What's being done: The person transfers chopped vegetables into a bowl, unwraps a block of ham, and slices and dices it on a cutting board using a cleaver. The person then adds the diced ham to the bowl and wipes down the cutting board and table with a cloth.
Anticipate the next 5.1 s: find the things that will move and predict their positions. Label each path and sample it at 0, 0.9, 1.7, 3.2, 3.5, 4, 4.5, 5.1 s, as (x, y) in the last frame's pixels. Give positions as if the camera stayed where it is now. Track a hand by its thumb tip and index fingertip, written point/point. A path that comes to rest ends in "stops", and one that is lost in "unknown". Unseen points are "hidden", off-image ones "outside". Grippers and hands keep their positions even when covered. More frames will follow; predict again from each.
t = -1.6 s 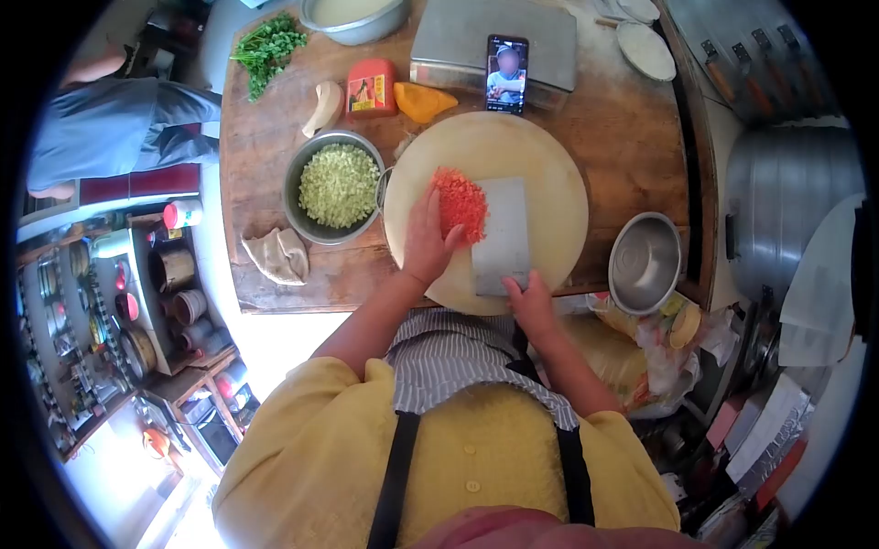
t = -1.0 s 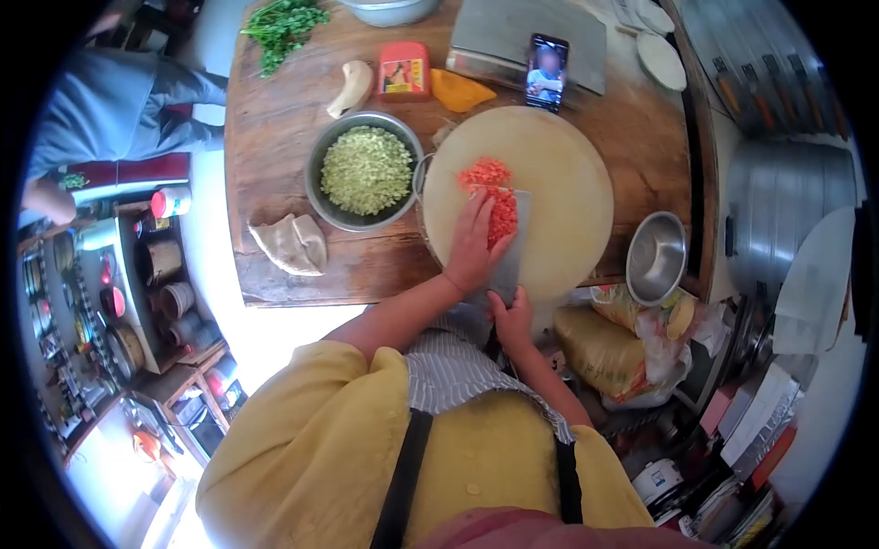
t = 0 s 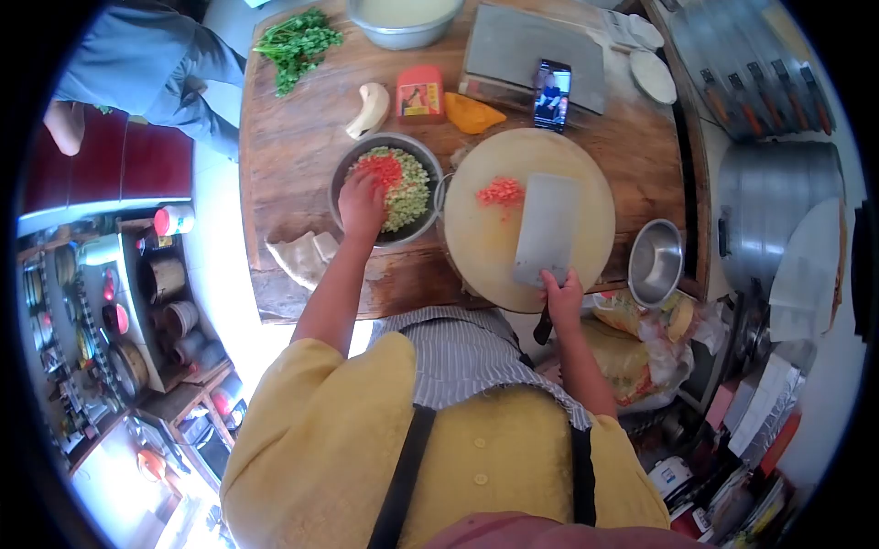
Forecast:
steel cleaver with black handle: (547, 231) (459, 206) (495, 219) (543, 210) (544, 211) (557, 224) (557, 214) (557, 214)
ham block in red wrapper: (419, 93) (419, 93) (419, 93) (426, 95) (424, 99) (443, 83) (492, 229) (489, 231)
left hand: (377, 184)/(375, 177) (454, 192)/(433, 170) (375, 183)/(373, 183) (444, 84)/(408, 69) (443, 89)/(398, 70) (457, 78)/(441, 44) (487, 261)/(526, 273) (521, 264)/(522, 211)
right hand: (541, 273)/(549, 275) (470, 246)/(481, 243) (514, 261)/(519, 256) (556, 258)/(562, 259) (558, 256)/(565, 255) (564, 270)/(572, 275) (566, 263)/(575, 256) (559, 265)/(567, 247)

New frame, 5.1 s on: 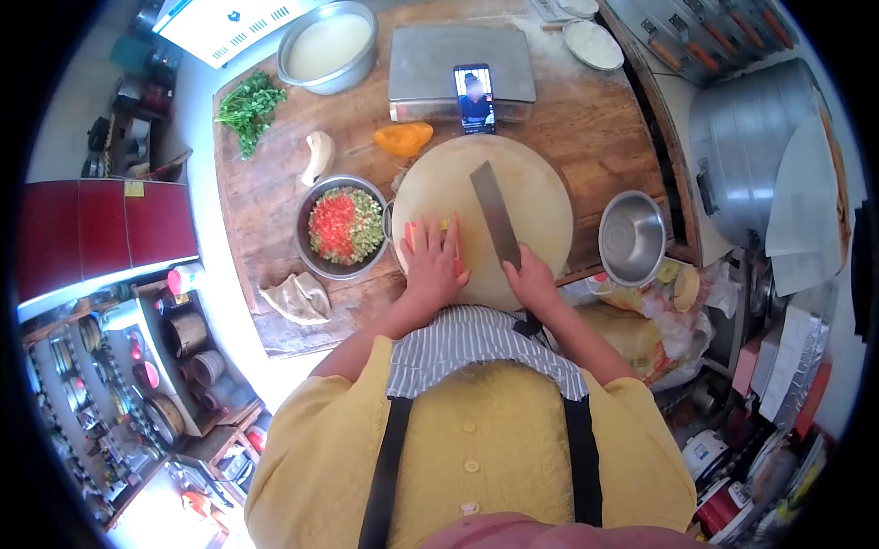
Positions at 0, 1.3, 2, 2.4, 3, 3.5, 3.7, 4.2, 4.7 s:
steel cleaver with black handle: (496, 215) (438, 233) (440, 232) (431, 227) (432, 225) (439, 229) (450, 236) stops
ham block in red wrapper: (431, 247) (446, 255) (450, 253) (450, 252) (449, 253) (451, 249) stops
left hand: (466, 273)/(453, 223) (453, 252)/(452, 233) (453, 252)/(455, 228) (448, 250)/(449, 231) (451, 252)/(450, 235) (453, 250)/(451, 233) (453, 245)/(453, 229) (451, 244)/(454, 229) (455, 251)/(453, 242)
right hand: (506, 266)/(514, 246) (503, 276)/(488, 256) (505, 272)/(489, 255) (500, 269)/(481, 248) (497, 271)/(482, 254) (504, 273)/(491, 256) (511, 280)/(505, 267) (514, 281)/(500, 265) (509, 278)/(498, 264)

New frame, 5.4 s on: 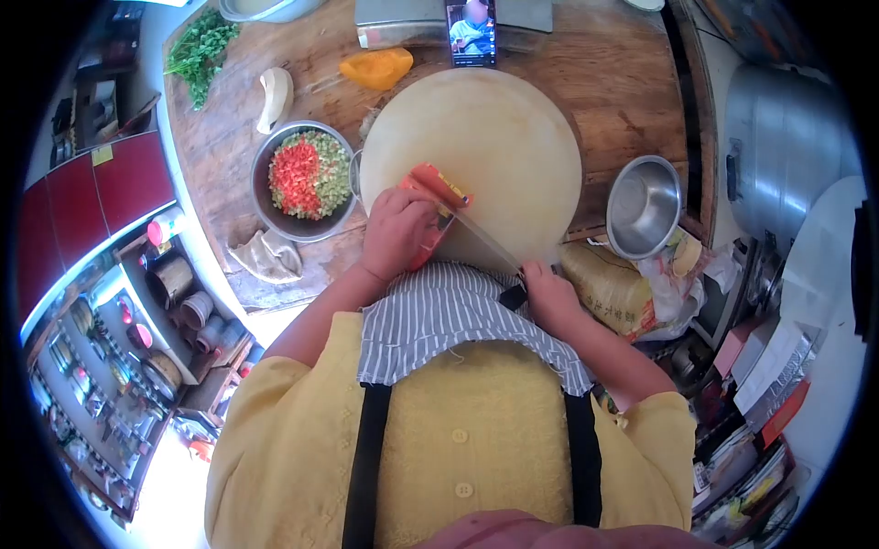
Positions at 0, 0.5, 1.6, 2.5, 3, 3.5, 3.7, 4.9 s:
steel cleaver with black handle: (467, 224) (466, 229) (411, 200) (422, 198) (423, 194) (417, 186) (456, 224) (414, 205)
ham block in red wrapper: (433, 231) (431, 237) (430, 238) (432, 238) (432, 235) (438, 236) (436, 242) (428, 251)
pink ham slice: (439, 184) (451, 170) (451, 170) (451, 170) (451, 170) (451, 170) hidden hidden
right hand: (533, 288)/(527, 272) (526, 295)/(517, 272) (480, 254)/(471, 234) (489, 259)/(478, 237) (485, 248)/(482, 236) (475, 236)/(475, 228) (506, 271)/(504, 260) (483, 272)/(470, 243)

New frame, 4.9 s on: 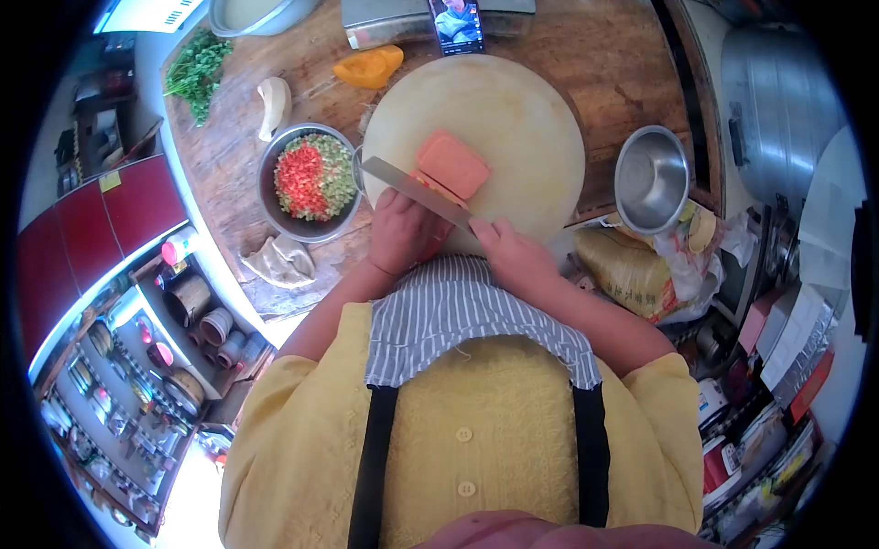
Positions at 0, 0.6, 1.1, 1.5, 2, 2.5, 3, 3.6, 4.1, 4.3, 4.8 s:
steel cleaver with black handle: (416, 192) (442, 206) (420, 192) (420, 191) (434, 193) (438, 191) (447, 194) (466, 207) (506, 241) (515, 243) (448, 244)
ham block in red wrapper: (434, 236) (437, 235) (437, 234) (437, 234) (439, 232) (441, 224) (440, 219) (443, 230) (432, 220) (397, 245) (241, 241)
thin pink ham slice: hidden hidden hidden hidden hidden hidden hidden (453, 197) (509, 238) (510, 236) (439, 224)
left hand: (440, 216)/(439, 197) (429, 210)/(429, 194) (429, 210)/(430, 195) (428, 208)/(430, 195) (430, 208)/(431, 196) (428, 209)/(430, 201) (429, 206)/(432, 199) (431, 207)/(433, 201) (439, 246)/(408, 186) (408, 260)/(370, 201) (256, 233)/(220, 230)
right hand: (491, 254)/(476, 225) (512, 262)/(495, 234) (503, 249)/(483, 227) (497, 246)/(480, 221) (502, 247)/(498, 232) (500, 241)/(497, 228) (509, 244)/(506, 234) (522, 255)/(517, 242) (566, 293)/(560, 278) (570, 289)/(560, 273) (521, 265)/(501, 246)

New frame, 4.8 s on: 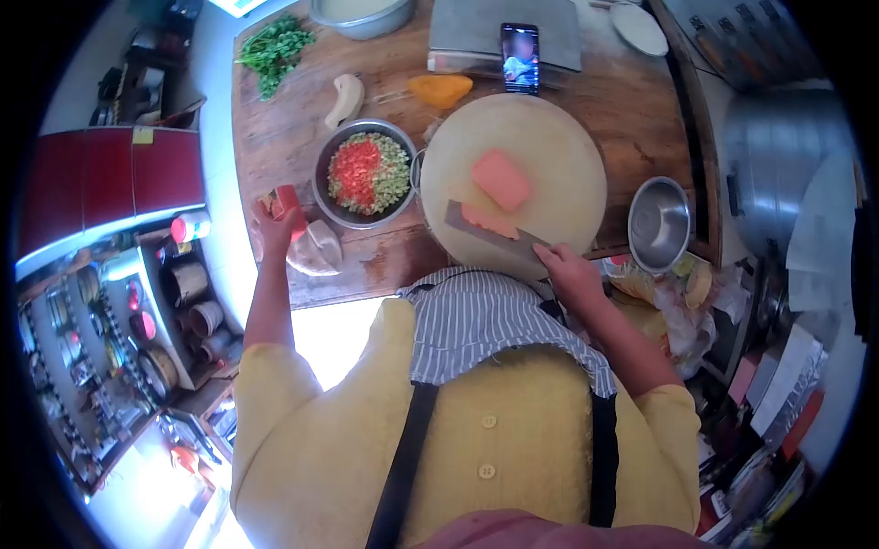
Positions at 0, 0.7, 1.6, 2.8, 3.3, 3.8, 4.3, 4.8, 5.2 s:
steel cleaver with black handle: (497, 236) (503, 214) (524, 182) (567, 158) stops
thin pink ham slice: (489, 221) hidden (503, 198) (506, 191) (493, 195) stops
left hand: (297, 210)/(260, 199) (425, 210)/(437, 202) (431, 218)/(444, 214) (489, 161)/(481, 166) (491, 184)/(494, 183) (471, 188)/(468, 191) (468, 190)/(473, 194) stops
right hand: (554, 268)/(539, 248) (542, 260)/(542, 251) (552, 217)/(542, 222) (516, 174)/(525, 154) (485, 194)/(476, 181) (495, 198)/(484, 192) stops

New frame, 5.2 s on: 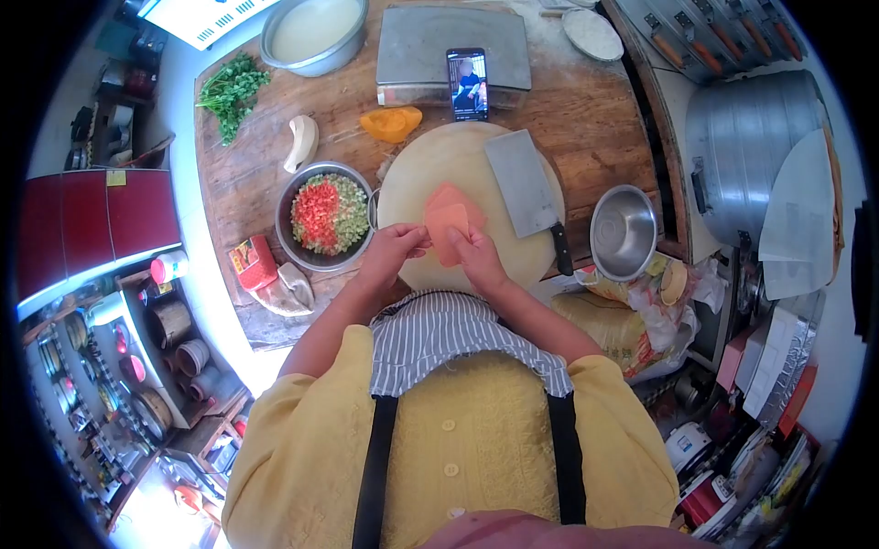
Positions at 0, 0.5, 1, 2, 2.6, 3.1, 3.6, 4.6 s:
pink ham slice: hidden hidden hidden (446, 211) (445, 212) (438, 235) stops
thin pink ham slice: (449, 235) (445, 235) (454, 229) (432, 246) (432, 246) hidden hidden hidden
left hand: (422, 229)/(429, 230) (420, 228)/(424, 232) (404, 228)/(411, 228) (402, 229)/(402, 226) (407, 233)/(407, 232) (419, 234)/(420, 238) (413, 234)/(421, 237) (410, 237)/(416, 240)
right hand: (452, 230)/(442, 225) (450, 231)/(439, 226) (459, 227)/(457, 227) (449, 221)/(465, 209) (455, 226)/(470, 212) (447, 228)/(447, 220) (449, 226)/(448, 218) (454, 224)/(444, 212)

